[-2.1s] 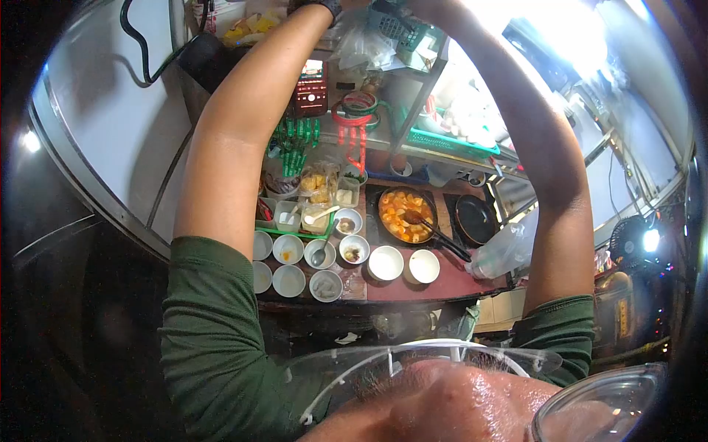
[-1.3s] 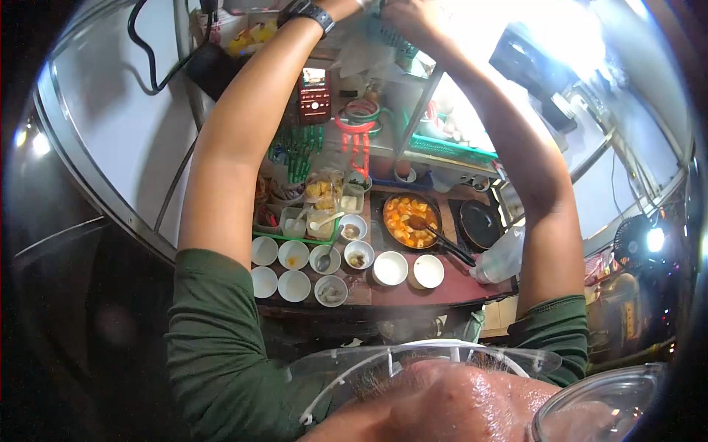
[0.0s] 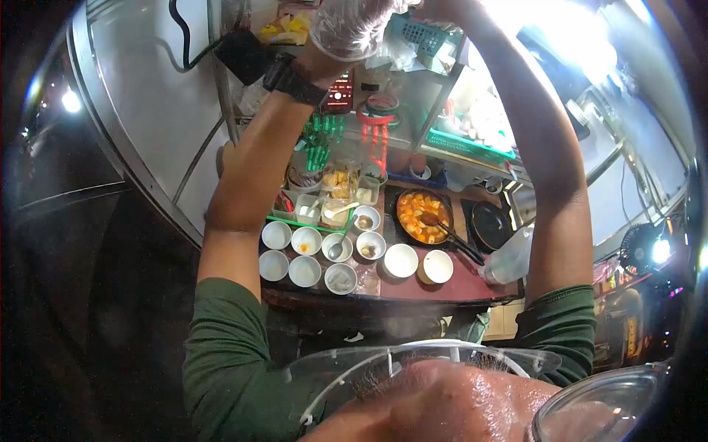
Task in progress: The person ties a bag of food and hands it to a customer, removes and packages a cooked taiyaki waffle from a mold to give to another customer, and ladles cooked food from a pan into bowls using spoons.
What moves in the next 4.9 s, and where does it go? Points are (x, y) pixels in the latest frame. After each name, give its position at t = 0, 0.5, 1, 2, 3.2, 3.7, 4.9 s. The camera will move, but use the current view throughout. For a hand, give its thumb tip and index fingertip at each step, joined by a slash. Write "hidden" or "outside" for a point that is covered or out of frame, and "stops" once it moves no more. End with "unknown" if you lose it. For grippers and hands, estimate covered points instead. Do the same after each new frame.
translucent plastic bag with food container: (508, 260) (508, 260) (508, 260) (508, 260) (528, 261) (528, 257) (520, 262)
left hand: outside (383, 3)/outside (379, 20)/(406, 13) outside (523, 237)/(533, 236) (537, 227)/(542, 225) (532, 244)/(540, 228)
right hand: (400, 5)/(412, 2) (395, 14)/(403, 9) (399, 14)/(404, 7) (623, 86)/(639, 74) (585, 235)/(583, 234) (541, 245)/(546, 235) (539, 235)/(541, 235)

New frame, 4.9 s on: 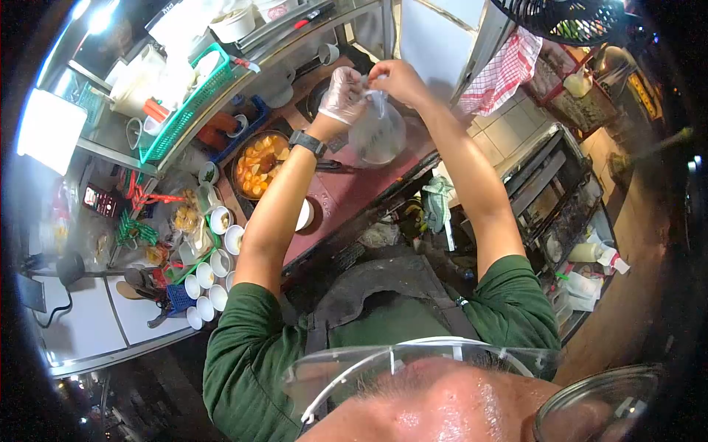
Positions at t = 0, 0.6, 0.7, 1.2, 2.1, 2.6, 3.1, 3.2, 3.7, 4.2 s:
translucent plastic bag with food container: (377, 130) (377, 128) (376, 129) (376, 130) (379, 131) (384, 130) (481, 177) (503, 176) (534, 109) (516, 105)
left hand: (367, 100)/(356, 75) (370, 96)/(372, 85) (370, 94)/(371, 85) (358, 83)/(356, 79) (371, 86)/(366, 72) (325, 92)/(329, 88) (445, 167)/(470, 168) (476, 166)/(495, 173) (509, 111)/(518, 114) (501, 104)/(514, 108)
right hand: (366, 82)/(374, 78) (373, 88)/(365, 90) (371, 85)/(364, 89) (364, 89)/(366, 82) (370, 83)/(361, 74) (377, 78)/(383, 86) (559, 115)/(539, 115) (593, 123)/(576, 125) (628, 85)/(609, 93) (576, 63)/(568, 70)

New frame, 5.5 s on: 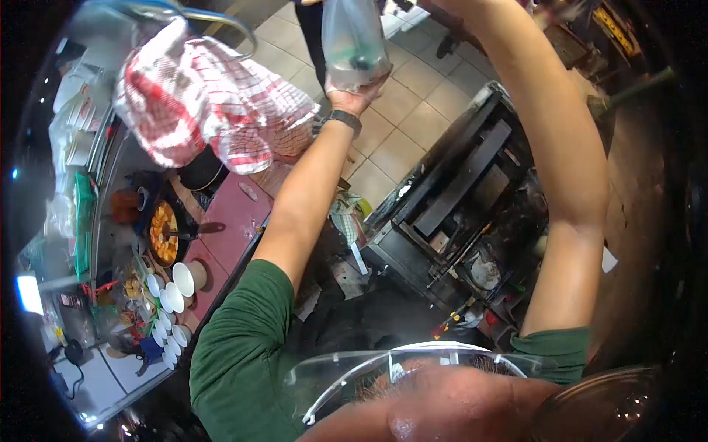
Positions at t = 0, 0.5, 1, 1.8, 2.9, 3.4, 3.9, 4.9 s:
translucent plastic bag with food container: (355, 44) (319, 1) (319, 1) (319, 1) (319, 1) (319, 1) (319, 1) hidden
left hand: (334, 58)/(365, 44) (300, 96)/(327, 83) (393, 311)/(383, 313) (410, 316)/(409, 319) (391, 280)/(382, 272) (430, 306)/(425, 322) (429, 327)/(422, 317) (413, 239)/(407, 252)
right hand: outside (118, 369)/(100, 256) (459, 339)/(460, 344) (407, 324)/(413, 325) (440, 336)/(436, 338) (439, 331)/(440, 333) (520, 261)/(520, 258) (519, 262)/(523, 266)

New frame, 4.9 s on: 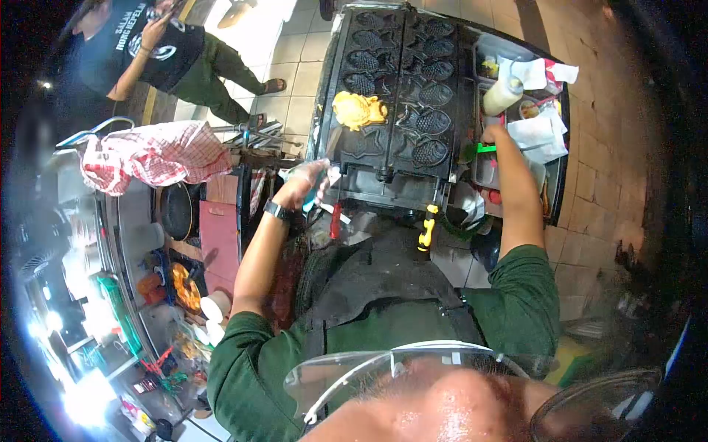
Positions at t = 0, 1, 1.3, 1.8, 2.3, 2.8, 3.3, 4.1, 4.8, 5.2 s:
golden fish-shaped taiyaki waffle: (358, 109) (359, 109) (412, 116) (423, 118) stops
blue-handled knife: (322, 169) (314, 175) (319, 184) (338, 188) (368, 180) (378, 119) (370, 132) (357, 151) (355, 159) (352, 164)
red-tipped metal tongs: hidden (386, 134) (435, 92) (491, 122) (504, 131) stops
metal scissors with dark handles: hidden hidden hidden hidden (478, 106) (467, 157) (459, 149) (450, 170) (436, 162) (426, 156)
left hand: (326, 160)/(330, 174) (313, 173)/(316, 187) (315, 190)/(316, 205) (333, 198)/(333, 211) (366, 187)/(363, 199) (371, 136)/(368, 133) (363, 148)/(359, 154) (348, 174)/(344, 181) (344, 188)/(342, 187) (346, 185)/(343, 193)
right hand: (479, 128)/(489, 130) (387, 120)/(379, 134) (437, 86)/(454, 102) (489, 130)/(498, 131) (469, 124)/(468, 119) (474, 169)/(465, 167) (455, 157)/(455, 160) (453, 180)/(449, 187) (434, 181)/(436, 185) (417, 165)/(428, 176)

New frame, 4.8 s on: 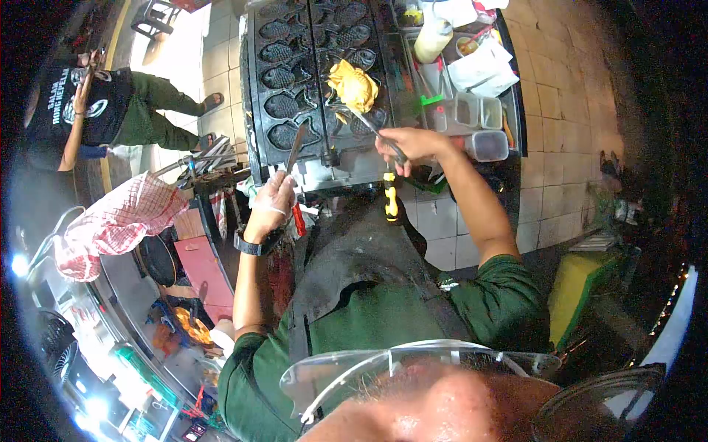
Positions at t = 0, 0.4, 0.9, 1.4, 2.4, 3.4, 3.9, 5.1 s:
blue-handled knife: (293, 155) (292, 161) (300, 159) (304, 163) (332, 124) (322, 123) (329, 97) (301, 102)
metal scissors with dark handles: (374, 131) (363, 128) (400, 128) (409, 120) (412, 104) (392, 99) (405, 114) (294, 135)
left hand: (291, 188)/(290, 187) (291, 185)/(292, 193) (298, 181)/(297, 191) (304, 189)/(302, 194) (331, 142)/(329, 149) (322, 148)/(320, 145) (327, 122)/(323, 119) (318, 121)/(326, 127)
right hand: (378, 151)/(382, 154) (355, 141)/(371, 147) (410, 149)/(404, 145) (413, 137)/(411, 134) (427, 116)/(423, 118) (405, 116)/(415, 108) (406, 134)/(411, 131) (329, 171)/(319, 141)

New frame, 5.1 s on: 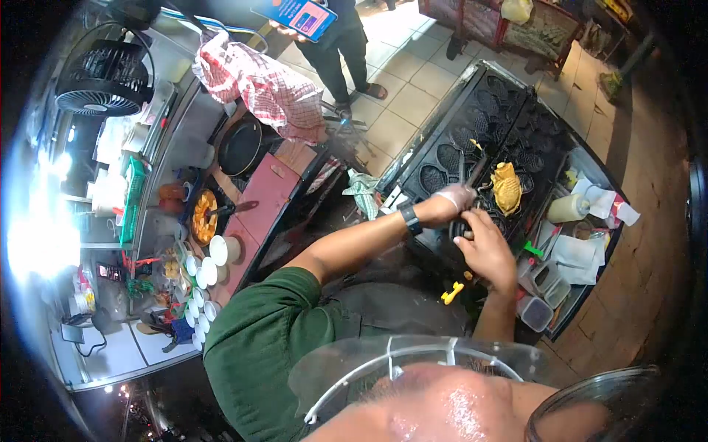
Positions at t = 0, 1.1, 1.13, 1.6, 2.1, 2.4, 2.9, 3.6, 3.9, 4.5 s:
blue-handled knife: (476, 175) (541, 224) (553, 225) (529, 220) hidden hidden hidden hidden hidden hidden
left hand: (474, 198)/(472, 206) (542, 254)/(538, 257) (554, 253)/(546, 261) (561, 256)/(559, 250) (228, 277)/(205, 258) (179, 296)/(176, 277) (176, 313)/(169, 306) (190, 321)/(190, 319) (188, 311)/(188, 308) (193, 282)/(189, 260)
right hand: (459, 238)/(471, 214) (505, 265)/(525, 244) (512, 266)/(528, 248) (548, 228)/(544, 231) (294, 277)/(293, 269) (184, 298)/(184, 293) (99, 145)/(100, 140) (115, 103)/(110, 101) (104, 99)/(103, 96) (205, 300)/(205, 299)

